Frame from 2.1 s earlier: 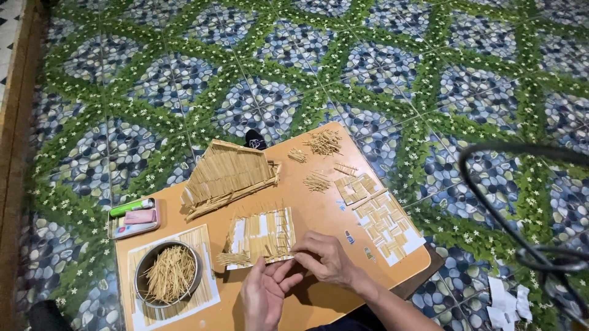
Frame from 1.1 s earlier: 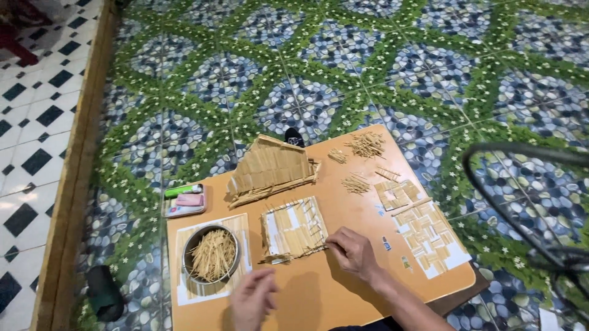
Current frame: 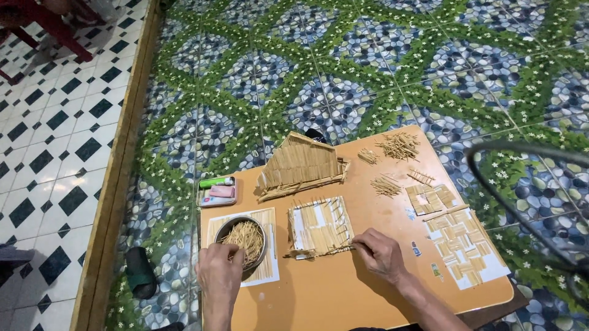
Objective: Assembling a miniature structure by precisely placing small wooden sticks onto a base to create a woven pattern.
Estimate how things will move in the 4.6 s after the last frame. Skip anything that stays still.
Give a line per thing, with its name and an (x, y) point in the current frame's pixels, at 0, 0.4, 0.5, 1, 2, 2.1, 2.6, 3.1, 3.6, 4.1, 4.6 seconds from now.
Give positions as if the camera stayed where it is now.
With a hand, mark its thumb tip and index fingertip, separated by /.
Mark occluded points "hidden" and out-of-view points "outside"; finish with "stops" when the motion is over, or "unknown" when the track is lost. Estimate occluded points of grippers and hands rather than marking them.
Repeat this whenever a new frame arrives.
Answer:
thin wooden stick: hidden hidden hidden (245, 245) (334, 280) (342, 276) (349, 273) (352, 248) stops
left hand: (242, 252)/(237, 251) (247, 253)/(240, 254) (249, 251)/(242, 256) (244, 247)/(242, 245) (321, 274)/(319, 268) (330, 278)/(328, 275) (342, 278)/(341, 277) (336, 267)/(334, 256) (338, 260)/(336, 245) (336, 255)/(340, 250) (336, 258)/(340, 251)
right hand: (356, 245)/(355, 243) (356, 244)/(354, 242) (356, 244)/(354, 242) (356, 243)/(355, 241) (352, 279)/(349, 273) (353, 281)/(351, 276) (363, 275)/(359, 273) (366, 254)/(363, 253) (371, 246)/(365, 245) (368, 244)/(364, 244) (364, 246)/(360, 246)

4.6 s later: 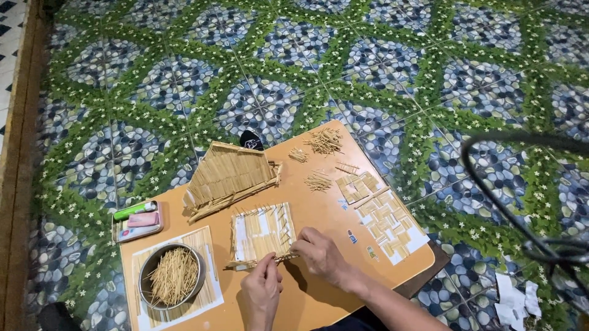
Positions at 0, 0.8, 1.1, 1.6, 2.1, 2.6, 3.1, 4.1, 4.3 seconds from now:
left hand: (273, 265)/(277, 257) (282, 266)/(276, 254) (279, 274)/(267, 260) (288, 282)/(279, 263) (286, 280)/(277, 262) (283, 280)/(278, 259) (283, 279)/(275, 258) (278, 277)/(273, 252) (279, 277)/(273, 252)

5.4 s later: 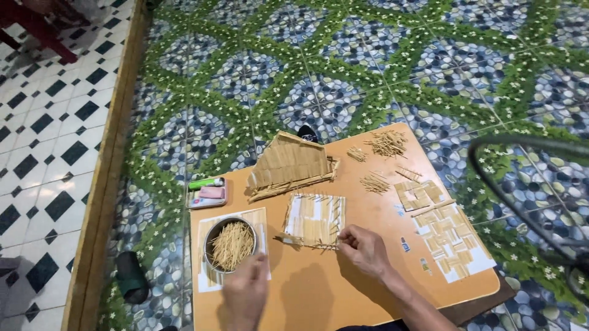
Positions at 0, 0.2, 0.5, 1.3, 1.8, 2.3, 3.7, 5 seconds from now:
thin wooden stick: hidden hidden hidden hidden hidden (230, 256) (343, 269) (342, 246)
left hand: (264, 264)/(264, 258) (234, 261)/(232, 259) (235, 258)/(232, 258) (224, 259)/(222, 255) (230, 259)/(229, 256) (227, 261)/(229, 260) (333, 271)/(334, 271) (336, 253)/(333, 240)
right hand: (341, 247)/(341, 243) (342, 247)/(341, 242) (342, 247)/(341, 244) (342, 247)/(341, 243) (342, 247)/(342, 244) (342, 248)/(342, 244) (352, 272)/(349, 268) (353, 253)/(351, 246)

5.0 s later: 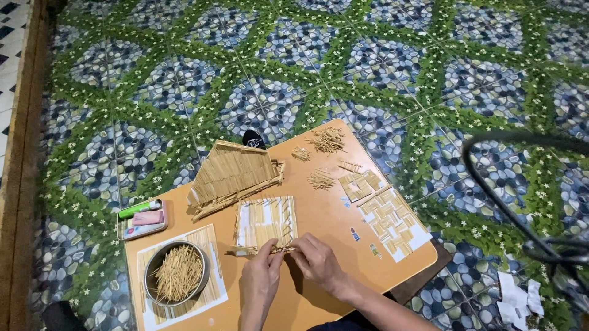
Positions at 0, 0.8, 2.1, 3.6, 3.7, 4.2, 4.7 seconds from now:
left hand: (279, 257)/(276, 244) (282, 254)/(276, 243) (294, 263)/(288, 248) stops
right hand: (295, 253)/(292, 247) (295, 250)/(292, 243) (293, 242)/(296, 244) (297, 235)/(298, 238) stops

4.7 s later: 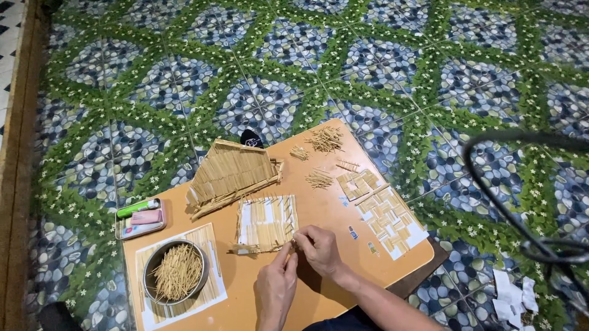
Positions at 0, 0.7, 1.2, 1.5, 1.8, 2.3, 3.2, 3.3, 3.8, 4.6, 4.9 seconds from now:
thin wooden stick: (292, 242) (291, 243) (286, 247) (283, 249) (281, 250) hidden hidden hidden hidden hidden hidden
left hand: (294, 258)/(290, 248) (292, 259)/(289, 249) (278, 268)/(275, 246) (279, 266)/(273, 247) (274, 269)/(272, 249) (275, 266)/(267, 239) (277, 269)/(269, 247) (277, 269)/(269, 247) (177, 292)/(175, 293) (177, 290)/(173, 292) (169, 294)/(173, 295)
right hand: (297, 236)/(296, 239) (296, 237)/(297, 243) (295, 242)/(297, 243) (294, 245)/(296, 248) (291, 249)/(292, 241) (300, 236)/(298, 233) (299, 238)/(292, 235) stops

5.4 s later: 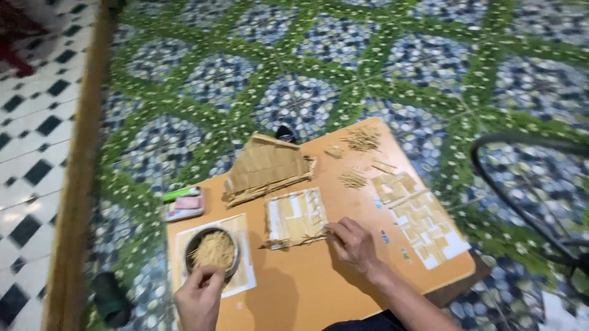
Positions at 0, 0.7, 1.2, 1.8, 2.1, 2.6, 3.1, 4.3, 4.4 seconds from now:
thin wooden stick: (219, 270) (327, 264) (326, 250) (323, 240) (324, 241) (323, 240) (320, 239) stops
left hand: (220, 275)/(221, 273) (317, 268)/(321, 266) (312, 257)/(307, 240) (311, 244)/(314, 240) (310, 243)/(315, 242) (310, 246)/(313, 238) (309, 252)/(309, 238) (313, 249)/(308, 237) (313, 249)/(308, 236)
right hand: (330, 233)/(328, 227) (333, 261)/(331, 258) (342, 246)/(341, 245) (341, 235)/(334, 235) (338, 235)/(333, 235) (335, 236)/(335, 237) (335, 237)/(331, 226) (335, 248)/(328, 243) (334, 248)/(327, 242)

